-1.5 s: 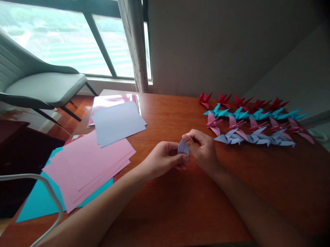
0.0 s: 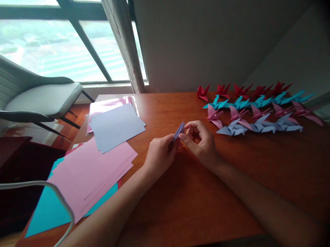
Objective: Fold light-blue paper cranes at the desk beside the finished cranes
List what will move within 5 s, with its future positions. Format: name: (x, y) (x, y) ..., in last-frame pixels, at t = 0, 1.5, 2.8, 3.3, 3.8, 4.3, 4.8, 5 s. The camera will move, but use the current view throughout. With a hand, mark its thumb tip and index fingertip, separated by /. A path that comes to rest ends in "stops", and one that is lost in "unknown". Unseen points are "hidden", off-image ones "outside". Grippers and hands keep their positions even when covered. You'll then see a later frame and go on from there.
light-blue paper crane: (178, 132) (177, 129) (180, 139) (180, 146) (181, 145) (175, 132) (180, 135) (180, 135)
left hand: (179, 141)/(180, 149) (181, 137)/(182, 142) (184, 138)/(178, 143) (184, 138)/(179, 142) (182, 136)/(181, 141) (177, 135)/(176, 134) (177, 141)/(181, 140) (177, 141)/(181, 140)
right hand: (181, 136)/(186, 130) (181, 134)/(181, 136) (180, 135)/(184, 139) (179, 134)/(182, 139) (180, 133)/(181, 135) (178, 138)/(179, 139) (178, 139)/(182, 140) (178, 138)/(181, 139)

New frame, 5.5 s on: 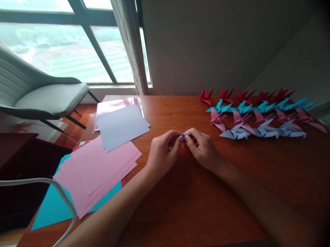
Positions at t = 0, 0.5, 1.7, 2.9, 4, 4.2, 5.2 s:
light-blue paper crane: (184, 137) (181, 138) (180, 133) (184, 134) (188, 124) (184, 120) (194, 139)
left hand: (184, 139)/(185, 140) (181, 139)/(182, 140) (179, 137)/(181, 134) (182, 134)/(180, 140) (173, 127)/(171, 131) (168, 123)/(168, 126) (190, 153)/(190, 155)
right hand: (186, 137)/(185, 142) (185, 138)/(185, 143) (185, 140)/(182, 133) (189, 128)/(188, 134) (204, 120)/(201, 127) (201, 119)/(196, 123) (197, 120)/(198, 131)

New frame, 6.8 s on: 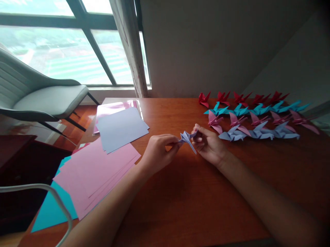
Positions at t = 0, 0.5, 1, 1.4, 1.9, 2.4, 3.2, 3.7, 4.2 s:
light-blue paper crane: (186, 139) (180, 143) (182, 137) (184, 134) (185, 141) (185, 137) (182, 137) (179, 136) (176, 139)
left hand: (182, 144)/(182, 149) (181, 141)/(175, 150) (180, 136)/(177, 145) (180, 135)/(178, 144) (179, 139)/(171, 149) (180, 137)/(173, 148) (174, 134)/(168, 144) stops
right hand: (195, 125)/(196, 131) (182, 139)/(184, 145) (190, 130)/(191, 142) (194, 129)/(192, 138) (192, 133)/(194, 146) (195, 129)/(196, 141) (197, 130)/(196, 143) (193, 133)/(194, 145) (183, 141)/(182, 145)

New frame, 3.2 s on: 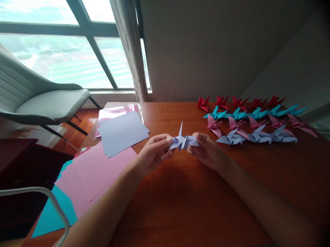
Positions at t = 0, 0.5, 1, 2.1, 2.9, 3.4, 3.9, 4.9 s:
right hand: (196, 134)/(196, 147) (193, 137)/(193, 149) (183, 145)/(183, 149) (182, 146)/(184, 151) (187, 139)/(192, 149) (185, 141)/(188, 148) (184, 140)/(189, 149) (188, 136)/(193, 145)

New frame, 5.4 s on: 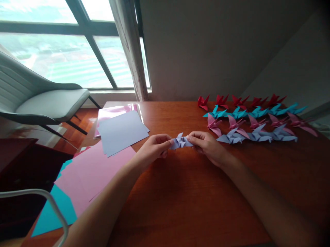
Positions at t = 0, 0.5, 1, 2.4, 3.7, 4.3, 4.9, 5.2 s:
right hand: (185, 137)/(189, 145) (183, 145)/(180, 142) (181, 143)/(185, 150) (189, 137)/(192, 146) (190, 137)/(194, 146) (187, 139)/(189, 147) (192, 135)/(191, 144) (191, 136)/(191, 145)

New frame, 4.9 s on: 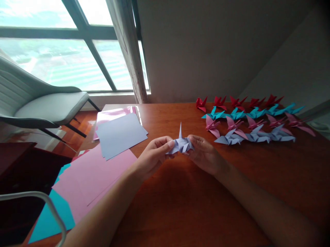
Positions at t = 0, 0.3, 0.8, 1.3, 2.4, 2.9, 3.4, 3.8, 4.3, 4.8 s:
light-blue paper crane: (181, 145) (181, 146) (181, 142) (183, 139) (182, 136) (179, 133) (178, 137) (178, 136) (179, 136) (182, 146)
left hand: (176, 142)/(173, 152) (176, 142)/(172, 154) (171, 137)/(169, 151) (167, 139)/(167, 153) (170, 144)/(173, 151) (168, 144)/(169, 150) (165, 137)/(165, 147) (164, 134)/(162, 145) (162, 130)/(160, 143) (174, 141)/(169, 149)
right hand: (189, 137)/(190, 146) (189, 138)/(189, 148) (191, 135)/(192, 146) (199, 132)/(198, 146) (194, 142)/(191, 147) (192, 140)/(189, 138) (192, 136)/(195, 147) (194, 132)/(198, 146) (196, 128)/(203, 141) (191, 135)/(186, 132)

